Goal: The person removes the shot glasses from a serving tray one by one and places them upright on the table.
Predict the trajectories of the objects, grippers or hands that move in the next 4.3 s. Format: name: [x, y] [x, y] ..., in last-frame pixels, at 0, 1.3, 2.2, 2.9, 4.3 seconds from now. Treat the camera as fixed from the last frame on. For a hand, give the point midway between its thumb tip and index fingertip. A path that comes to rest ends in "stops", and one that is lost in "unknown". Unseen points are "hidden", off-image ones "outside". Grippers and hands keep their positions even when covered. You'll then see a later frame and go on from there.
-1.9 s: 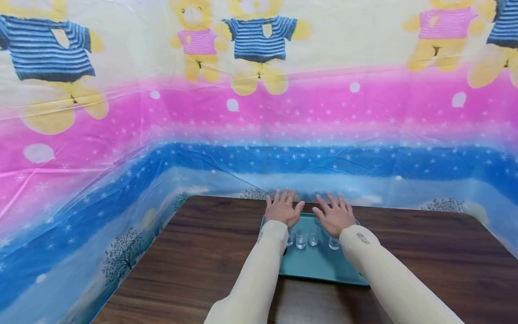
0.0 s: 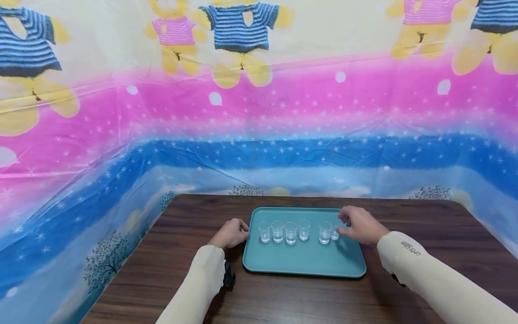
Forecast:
clear shot glass: [334, 231] [354, 208] stops
clear shot glass: [325, 233] [325, 233] [325, 233] [325, 233] [360, 217]
right hand: [328, 221] [347, 204] [333, 208] [318, 224] [353, 210]

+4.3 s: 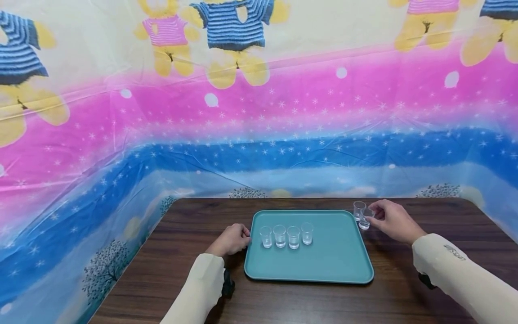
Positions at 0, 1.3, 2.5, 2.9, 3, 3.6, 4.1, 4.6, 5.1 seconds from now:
clear shot glass: [307, 234] [307, 234] [308, 234] [322, 228] [327, 227] [353, 222] [368, 227] [371, 232] [372, 230]
right hand: [357, 212] [334, 211] [300, 226] [313, 221] [318, 220] [344, 216] [359, 220] [361, 223] [355, 219]

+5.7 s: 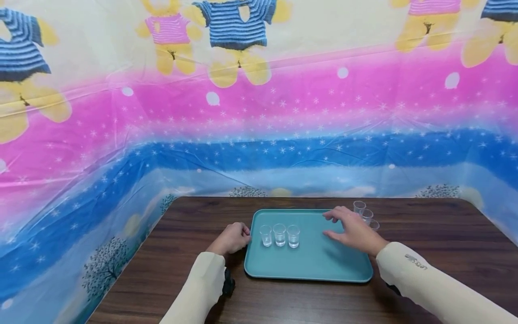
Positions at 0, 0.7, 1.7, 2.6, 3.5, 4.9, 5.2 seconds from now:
clear shot glass: [293, 236] [294, 236] [319, 234] [362, 234] [378, 241] stops
right hand: [315, 222] [287, 228] [310, 226] [351, 226] [367, 232] [282, 227] [275, 227]

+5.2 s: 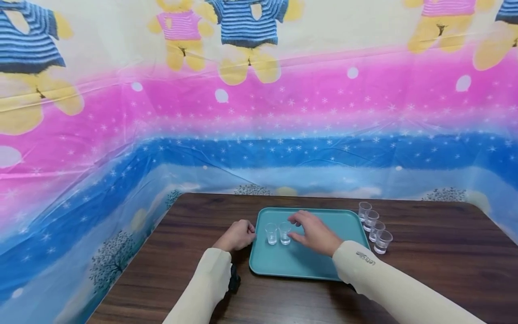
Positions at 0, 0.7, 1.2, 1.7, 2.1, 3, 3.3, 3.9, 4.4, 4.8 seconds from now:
clear shot glass: [285, 234] [298, 232] [333, 238] [367, 243] [387, 251] stops
right hand: [281, 226] [292, 224] [324, 229] [356, 234] [375, 242] [370, 237] [347, 231] [302, 230] [277, 227] [266, 225]

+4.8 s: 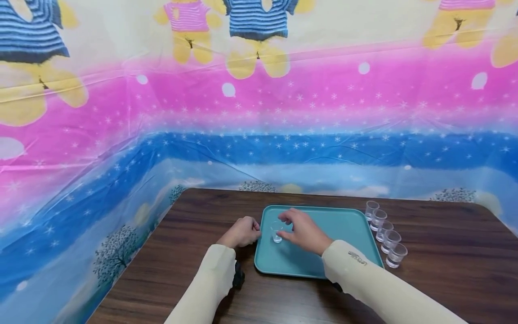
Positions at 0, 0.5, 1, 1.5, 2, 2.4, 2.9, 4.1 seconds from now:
clear shot glass: [277, 232] [278, 233] [286, 236] [314, 240] [345, 242] [360, 247] [383, 257] [402, 270]
right hand: [272, 223] [270, 225] [279, 228] [307, 231] [337, 234] [351, 237] [372, 247] unknown

